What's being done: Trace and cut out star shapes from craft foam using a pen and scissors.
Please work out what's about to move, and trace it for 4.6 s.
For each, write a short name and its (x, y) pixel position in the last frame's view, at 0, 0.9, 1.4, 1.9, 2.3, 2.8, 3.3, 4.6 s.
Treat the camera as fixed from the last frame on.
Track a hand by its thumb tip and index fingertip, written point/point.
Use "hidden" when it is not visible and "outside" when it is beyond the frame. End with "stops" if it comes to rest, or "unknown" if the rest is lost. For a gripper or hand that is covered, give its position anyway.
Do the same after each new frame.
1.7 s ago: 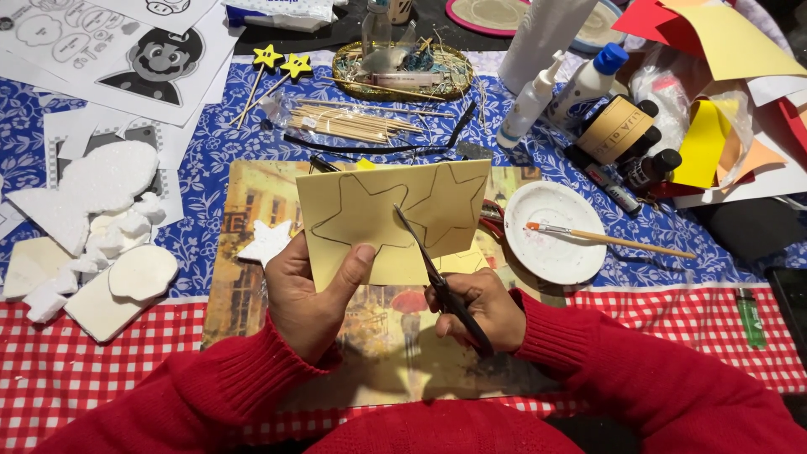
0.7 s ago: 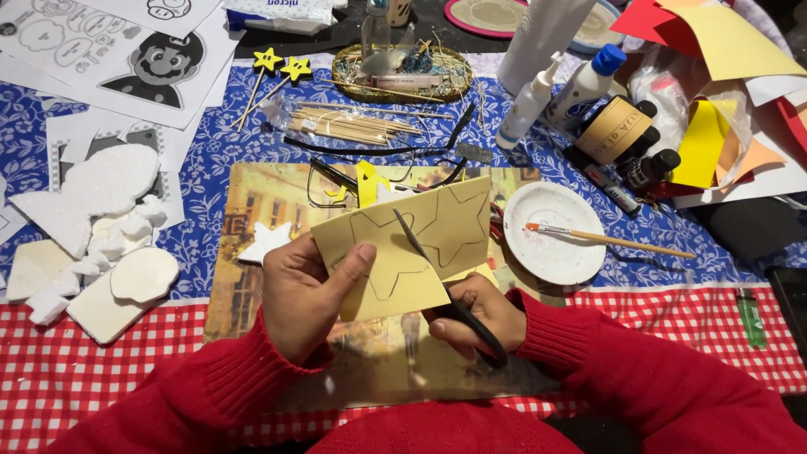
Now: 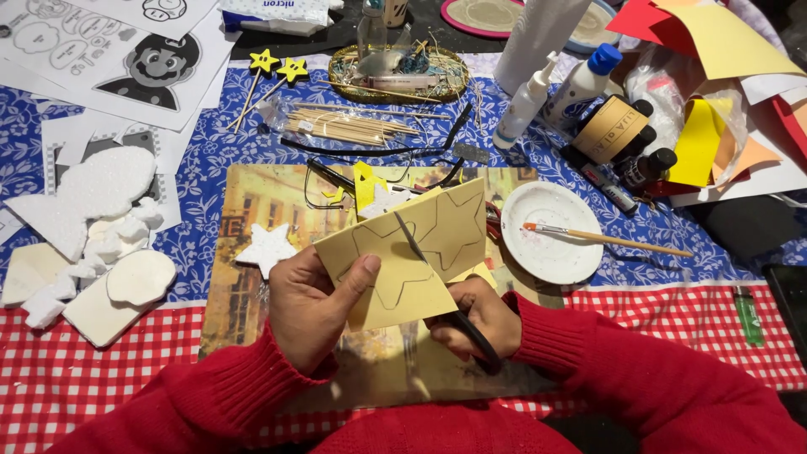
yellow foam piece with traced star: (388, 270) (395, 275) (406, 279) (412, 285) (415, 286) (402, 287) (386, 283) (378, 277)
yellow foam piece with traced star: (453, 224) (457, 221) (453, 207) (469, 216) (457, 210) (427, 222) stops
left hand: (371, 265)/(374, 246) (380, 270)/(387, 251) (390, 279)/(399, 269) (392, 283)/(401, 275) (397, 289)/(405, 284) (389, 292)/(396, 275) (380, 274)/(389, 259) (376, 279)/(380, 258)
right hand: (437, 333)/(442, 337) (440, 334)/(445, 336) (436, 348)/(413, 306) (431, 335)/(411, 291) (427, 325)/(412, 294) (434, 321)/(420, 317) (460, 348)/(420, 302) (446, 340)/(431, 310)

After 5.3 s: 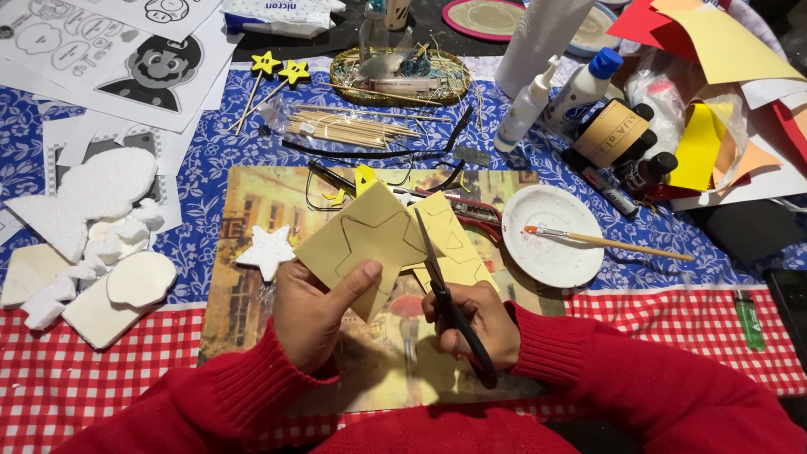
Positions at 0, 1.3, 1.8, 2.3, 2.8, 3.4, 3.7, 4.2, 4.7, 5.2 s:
yellow foam piece with traced star: (367, 250) (363, 249) (363, 247) (373, 256) (376, 264) (383, 274) (400, 281) (406, 282) (407, 281) (390, 277)
left hand: (374, 269)/(375, 245) (362, 268)/(363, 247) (364, 267)/(364, 249) (376, 276)/(381, 260) (382, 284)/(388, 266) (394, 292)/(399, 271) (404, 304)/(414, 298) (408, 308)/(418, 310) (408, 306)/(417, 304) (394, 294)/(397, 276)
right hand: (445, 341)/(432, 316) (432, 353)/(435, 327) (426, 346)/(430, 321) (432, 337)/(436, 332) (432, 339)/(428, 331) (432, 337)/(426, 329) (434, 335)/(424, 338) (430, 340)/(419, 333) (425, 329)/(413, 319) (430, 320)/(424, 322)

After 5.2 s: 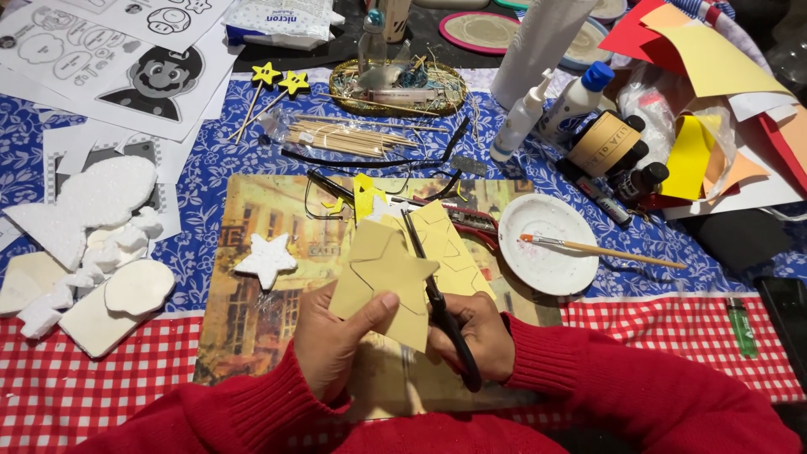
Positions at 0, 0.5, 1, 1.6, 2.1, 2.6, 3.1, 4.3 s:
black scissors: (436, 299) (441, 304) (441, 300) (436, 300) (426, 310) stops
yellow foam piece with traced star: (387, 285) (394, 292) (391, 294) (358, 254) (347, 245) (340, 247) (339, 249) (352, 256)
left hand: (390, 302)/(394, 284) (390, 302)/(399, 295) (391, 303)/(398, 295) (340, 265)/(341, 252) (321, 239)/(316, 221) (317, 241)/(306, 222) (317, 240)/(305, 223) (334, 253)/(324, 234)
right hand: (427, 328)/(421, 330) (427, 335)/(424, 335) (432, 332)/(432, 335) (425, 328)/(434, 331) (423, 345)/(430, 340) (420, 353)/(423, 343) (419, 350)/(423, 343) (428, 353)/(428, 350)

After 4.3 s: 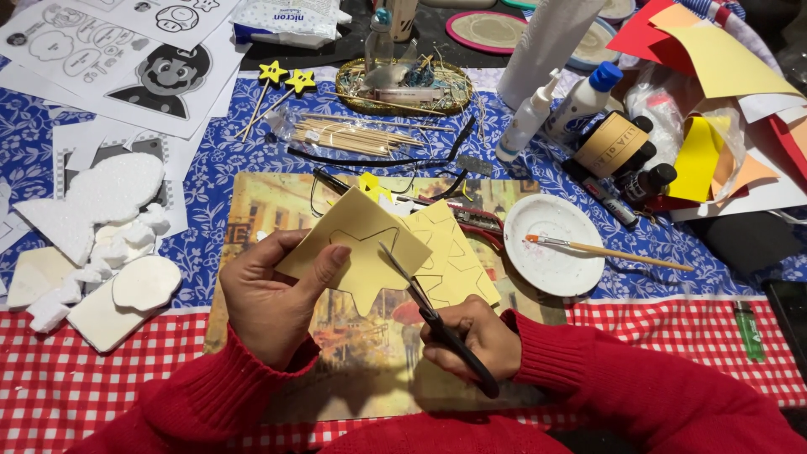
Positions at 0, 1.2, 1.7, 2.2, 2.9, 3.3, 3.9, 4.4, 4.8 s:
yellow foam piece with traced star: (357, 256) (399, 279) (400, 282) (398, 281) (371, 272) (353, 267) (348, 242) stops
left hand: (340, 253)/(329, 233) (374, 287)/(372, 272) (375, 287)/(373, 272) (374, 288)/(374, 272) (353, 267)/(347, 256) (333, 256)/(317, 229) (344, 264)/(345, 246) (349, 267)/(348, 243) (343, 262)/(341, 245)
right hand: (431, 353)/(431, 350) (432, 343)/(405, 325) (432, 339)/(404, 323) (431, 336)/(439, 344) (432, 341)/(439, 343) (432, 344)/(434, 342) stops

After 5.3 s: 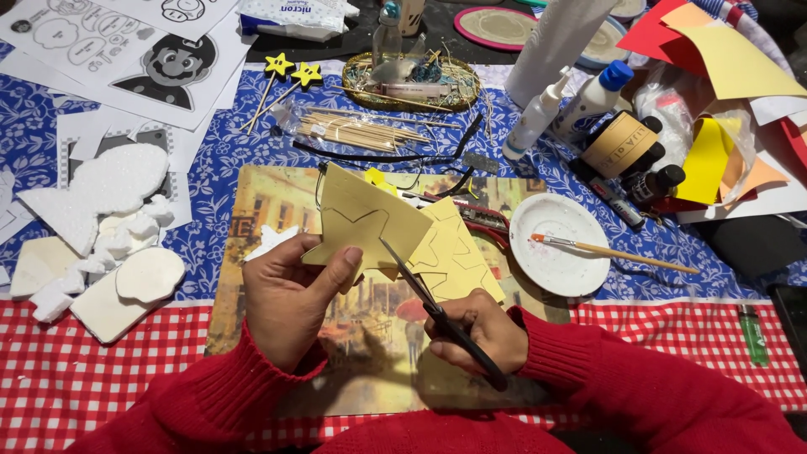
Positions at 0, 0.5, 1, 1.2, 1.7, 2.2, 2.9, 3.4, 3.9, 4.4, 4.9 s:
yellow foam piece with traced star: (359, 233) (363, 236) (363, 236) (364, 238) (363, 239) (371, 255) (369, 257) (371, 256) (380, 263) (382, 264) (384, 271)
left hand: (351, 254)/(350, 239) (354, 257)/(353, 241) (354, 260)/(354, 242) (357, 262)/(357, 242) (358, 262)/(358, 245) (365, 267)/(369, 250) (363, 268)/(368, 246) (366, 269)/(371, 251) (382, 282)/(388, 271) (384, 283)/(391, 271) (386, 290)/(394, 279)
right hand: (434, 348)/(437, 344) (440, 345)/(420, 332) (438, 345)/(415, 326) (438, 346)/(425, 334) (437, 345)/(405, 318) (434, 352)/(435, 352) (436, 346)/(441, 344) (443, 348)/(439, 341) (426, 359)/(432, 365) (426, 351)/(421, 350) (425, 350)/(422, 350)

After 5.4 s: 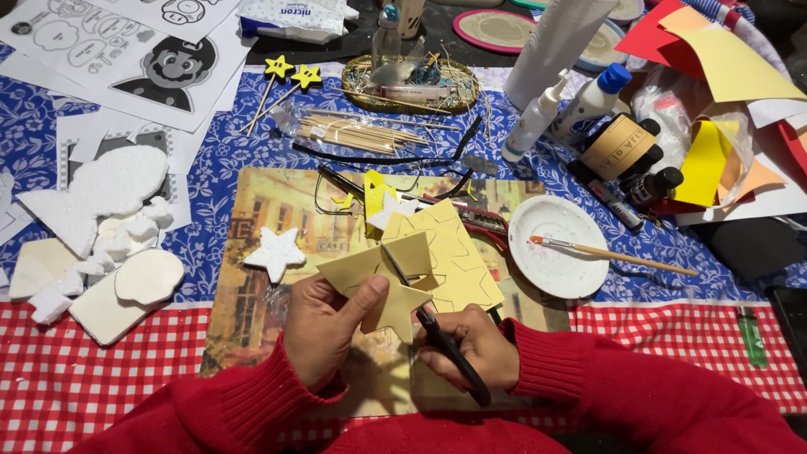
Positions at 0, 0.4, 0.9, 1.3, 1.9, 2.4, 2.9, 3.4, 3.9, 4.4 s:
black scissors: (427, 322) (429, 317) (432, 314) (433, 313) (442, 303) (437, 303) (436, 303) (434, 305) stops
yellow foam piece with traced star: (386, 290) (376, 291) (380, 293) (383, 293) (371, 258) (365, 257) (368, 261) (361, 254) stops
left hand: (378, 284)/(388, 274) (372, 281)/(382, 272) (380, 281)/(387, 275) (382, 285)/(391, 273) (374, 278)/(374, 259) (378, 273)/(387, 267) (384, 279)/(392, 268) (366, 266)/(373, 252) stops
right hand: (426, 355)/(426, 355) (430, 355)/(407, 333) (433, 351)/(435, 349) (432, 351)/(426, 344) (436, 341)/(437, 341) (433, 341)/(429, 339) (430, 339)/(430, 339) (435, 341)/(433, 341) stops

